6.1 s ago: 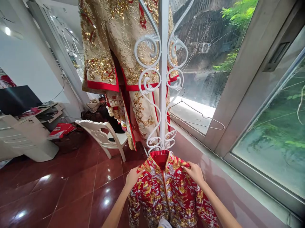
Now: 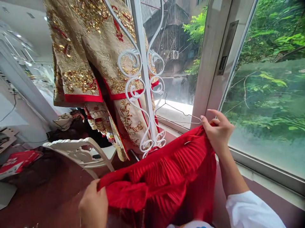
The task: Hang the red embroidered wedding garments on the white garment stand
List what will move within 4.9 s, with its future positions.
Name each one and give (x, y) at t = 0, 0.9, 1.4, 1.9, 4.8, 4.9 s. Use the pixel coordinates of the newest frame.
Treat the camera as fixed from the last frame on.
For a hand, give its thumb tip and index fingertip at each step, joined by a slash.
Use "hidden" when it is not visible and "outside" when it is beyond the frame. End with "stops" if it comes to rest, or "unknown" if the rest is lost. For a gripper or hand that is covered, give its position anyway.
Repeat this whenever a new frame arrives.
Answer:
red pleated skirt: (167, 181) (185, 166) (195, 160) (182, 159) (139, 164) (140, 166)
white wire hanger: (176, 117) (177, 113) (191, 96) (163, 89) (133, 114) (136, 113)
left hand: (104, 182)/(106, 177) (151, 154)/(149, 153) unknown

